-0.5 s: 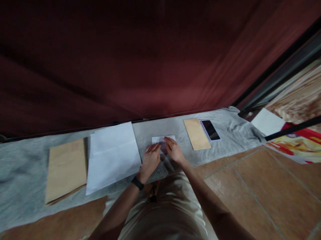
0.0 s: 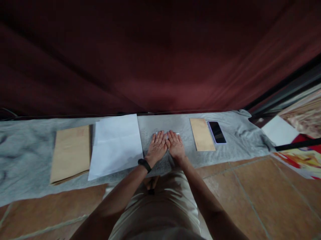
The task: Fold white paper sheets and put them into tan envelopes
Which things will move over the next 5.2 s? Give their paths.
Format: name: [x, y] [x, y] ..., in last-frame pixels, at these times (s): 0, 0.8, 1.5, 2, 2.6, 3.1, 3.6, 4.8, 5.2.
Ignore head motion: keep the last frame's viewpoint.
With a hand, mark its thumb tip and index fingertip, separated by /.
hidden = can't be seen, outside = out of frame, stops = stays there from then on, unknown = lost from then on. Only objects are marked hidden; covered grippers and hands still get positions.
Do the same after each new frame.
left hand: [165, 145]/[166, 135] [166, 146]/[166, 136] [166, 146]/[165, 137] [167, 147]/[165, 137] [165, 146]/[165, 136] [165, 147]/[165, 136] [167, 144]/[165, 135] [164, 146]/[159, 135] [162, 149]/[158, 139]
right hand: [167, 142]/[167, 134] [177, 143]/[180, 135] [169, 142]/[170, 134] [174, 143]/[176, 135] [167, 142]/[168, 134] [172, 143]/[175, 134] [174, 143]/[177, 135] [172, 143]/[175, 135] [177, 144]/[181, 136]

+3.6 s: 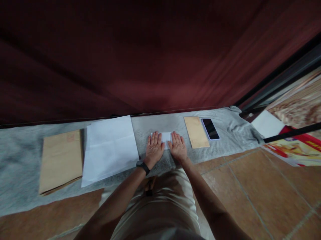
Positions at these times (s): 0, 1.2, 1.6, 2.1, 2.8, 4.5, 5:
left hand: [163, 144]/[160, 135] [159, 146]/[154, 136] [158, 149]/[153, 139] [154, 144]/[153, 138] [155, 144]/[155, 143] [156, 147]/[154, 148] [157, 144]/[154, 139]
right hand: [169, 143]/[172, 134] [168, 143]/[170, 134] [172, 143]/[176, 135] [174, 142]/[175, 137] [182, 136]/[176, 138] [170, 145]/[171, 145] [174, 144]/[177, 146]

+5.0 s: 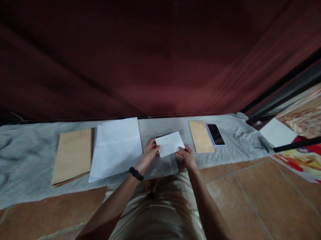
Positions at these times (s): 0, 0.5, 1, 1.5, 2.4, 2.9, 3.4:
tan envelope with red print: [73, 155] [73, 155] [73, 155] [73, 155] [103, 139] [138, 144] [150, 144]
left hand: [162, 146]/[159, 140] [162, 148]/[161, 137] [150, 146]/[153, 138] [80, 160]/[52, 162] [111, 149]/[103, 153] [142, 153]/[134, 156] [151, 164]/[147, 162]
right hand: [178, 147]/[181, 149] [167, 149]/[165, 142] [167, 152]/[171, 142] [168, 153]/[169, 142] [170, 149]/[170, 142] [158, 150]/[157, 150] [165, 149]/[162, 151]

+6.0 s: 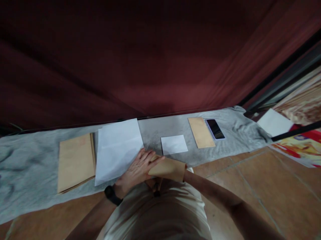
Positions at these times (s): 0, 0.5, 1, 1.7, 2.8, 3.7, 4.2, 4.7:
folded white paper: [174, 145] [174, 145] [174, 143] [185, 137] [177, 147] hidden hidden hidden
tan envelope with red print: [162, 167] [155, 159] [147, 153] [147, 152] [153, 151] [156, 153] stops
left hand: [152, 172]/[162, 158] [146, 164]/[154, 148] [140, 161]/[141, 144] [141, 160]/[141, 144] [148, 160]/[148, 143] [150, 163]/[153, 144] [153, 162]/[155, 144] [155, 162]/[159, 144]

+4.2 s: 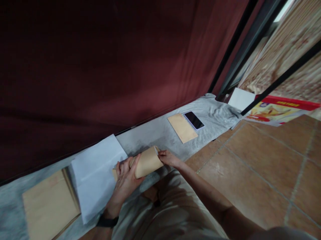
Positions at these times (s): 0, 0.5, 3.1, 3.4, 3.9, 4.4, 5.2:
tan envelope with red print: [142, 165] [144, 164] [150, 142] [150, 141] [155, 142] [153, 135] [154, 135]
left hand: [142, 174]/[138, 155] [144, 173]/[143, 154] [154, 152]/[152, 150] [154, 151]/[151, 151] [153, 151]/[151, 147] [150, 146]/[148, 144] [154, 151]/[150, 146]
right hand: [157, 158]/[158, 162] [158, 159]/[158, 163] [160, 150]/[157, 152] [161, 152]/[161, 155] [172, 146]/[169, 144] [167, 141]/[166, 135] [166, 144]/[162, 140]

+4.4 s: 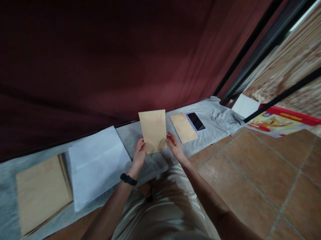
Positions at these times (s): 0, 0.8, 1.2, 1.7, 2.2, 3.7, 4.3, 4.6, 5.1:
tan envelope with red print: [153, 131] [154, 132] [155, 137] stops
left hand: [149, 143]/[147, 140] [152, 148]/[149, 143] [153, 147]/[149, 141] [157, 138]/[157, 130] [162, 131]/[161, 124] [151, 155]/[155, 149] [149, 156]/[153, 149] [162, 166]/[164, 156] [161, 162]/[163, 153]
right hand: [166, 139]/[167, 133] [165, 142]/[162, 138] [166, 145]/[163, 140] [163, 154]/[159, 147] [163, 154]/[159, 146] [157, 160]/[153, 152] [166, 159]/[164, 149] [167, 159]/[164, 150] [165, 144]/[164, 143]

